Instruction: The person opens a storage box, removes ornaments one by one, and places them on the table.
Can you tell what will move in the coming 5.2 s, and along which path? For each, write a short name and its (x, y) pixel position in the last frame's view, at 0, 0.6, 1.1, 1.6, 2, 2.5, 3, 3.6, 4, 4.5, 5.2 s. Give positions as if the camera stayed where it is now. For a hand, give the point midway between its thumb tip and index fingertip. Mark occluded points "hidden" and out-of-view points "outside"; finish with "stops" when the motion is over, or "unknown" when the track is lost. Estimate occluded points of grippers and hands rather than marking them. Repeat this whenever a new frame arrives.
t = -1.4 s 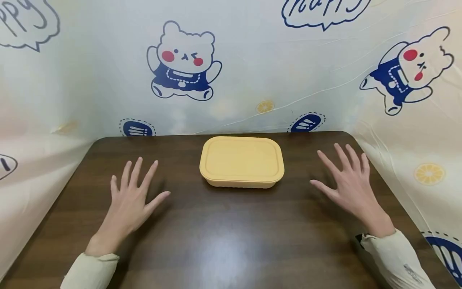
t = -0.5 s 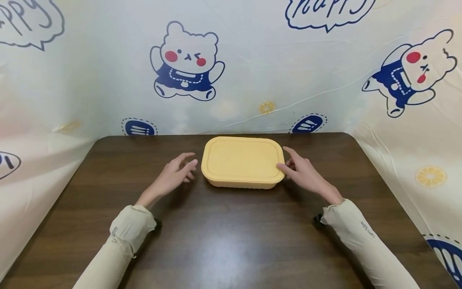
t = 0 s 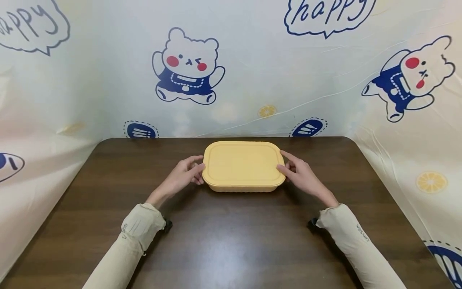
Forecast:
yellow box lid: (243, 164) (243, 163) (245, 163) (245, 163) (247, 160) (248, 158) (249, 155) (246, 162) (251, 173) (249, 192) (249, 210)
left hand: (198, 161) (199, 162) (200, 162) (202, 162) (203, 160) (203, 158) (203, 155) (197, 162) (203, 172) (201, 192) (199, 214)
right hand: (272, 159) (273, 160) (273, 160) (273, 160) (276, 158) (278, 154) (280, 152) (279, 161) (285, 173) (286, 189) (288, 209)

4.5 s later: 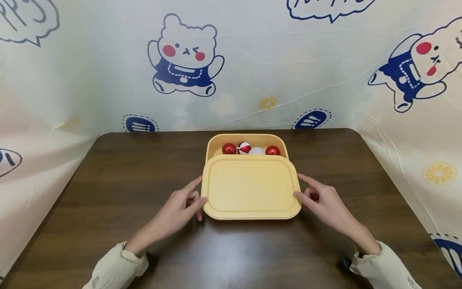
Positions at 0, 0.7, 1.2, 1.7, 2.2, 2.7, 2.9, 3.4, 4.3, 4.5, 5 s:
yellow box lid: (250, 187) (251, 205) (251, 219) (247, 209) stops
left hand: (200, 187) (198, 210) (202, 221) (203, 211) (197, 192) (201, 159) (206, 162) (211, 166) stops
right hand: (289, 184) (290, 204) (288, 219) (281, 208) (277, 192) (261, 163) (255, 162) (244, 164) (243, 166) (243, 163) (247, 156)

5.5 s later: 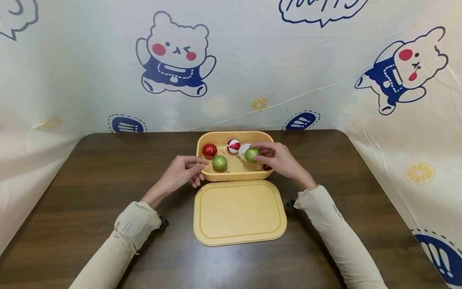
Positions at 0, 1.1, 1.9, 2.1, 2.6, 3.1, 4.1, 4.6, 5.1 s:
green glitter ball ornament: (252, 155) (262, 147) (279, 136) (283, 137) (281, 147) (276, 144) stops
right hand: (245, 154) (257, 144) (278, 132) (282, 134) (278, 144) (280, 142) (238, 151) (236, 154) (236, 155)

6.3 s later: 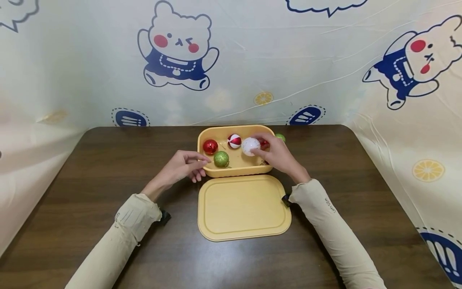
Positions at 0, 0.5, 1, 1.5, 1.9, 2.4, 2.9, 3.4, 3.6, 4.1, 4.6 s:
white ball ornament: (250, 147) (252, 145) (271, 139) (282, 134) (286, 134) (291, 134) (295, 139) (294, 143) stops
right hand: (245, 144) (246, 143) (265, 136) (277, 132) (282, 131) (287, 132) (291, 137) (291, 140) (290, 139) (289, 135) (280, 133)

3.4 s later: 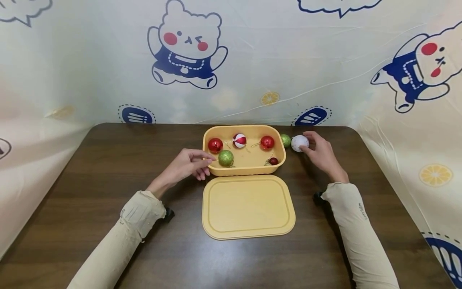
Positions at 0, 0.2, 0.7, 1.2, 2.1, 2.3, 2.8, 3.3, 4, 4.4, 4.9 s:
small dark red ornament: (274, 161) (274, 161) (274, 161) (274, 161) hidden hidden (268, 160) (268, 160) (266, 144) (274, 134) (281, 133)
right hand: (296, 141) (296, 140) (295, 135) (287, 134) (256, 153) (255, 160) (258, 165) (255, 166) (254, 146) (262, 137) (271, 135)

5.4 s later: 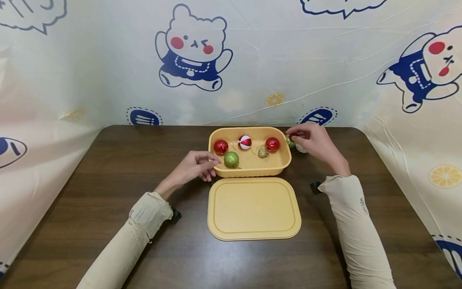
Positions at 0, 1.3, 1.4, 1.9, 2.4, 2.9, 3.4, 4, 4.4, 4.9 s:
small dark red ornament: (292, 134) (318, 139) (319, 139) (325, 142) (319, 149) (317, 149) stops
right hand: (284, 136) (311, 137) (313, 137) (318, 139) (311, 147) (309, 148) (313, 143) (306, 136) (294, 138) (282, 143)

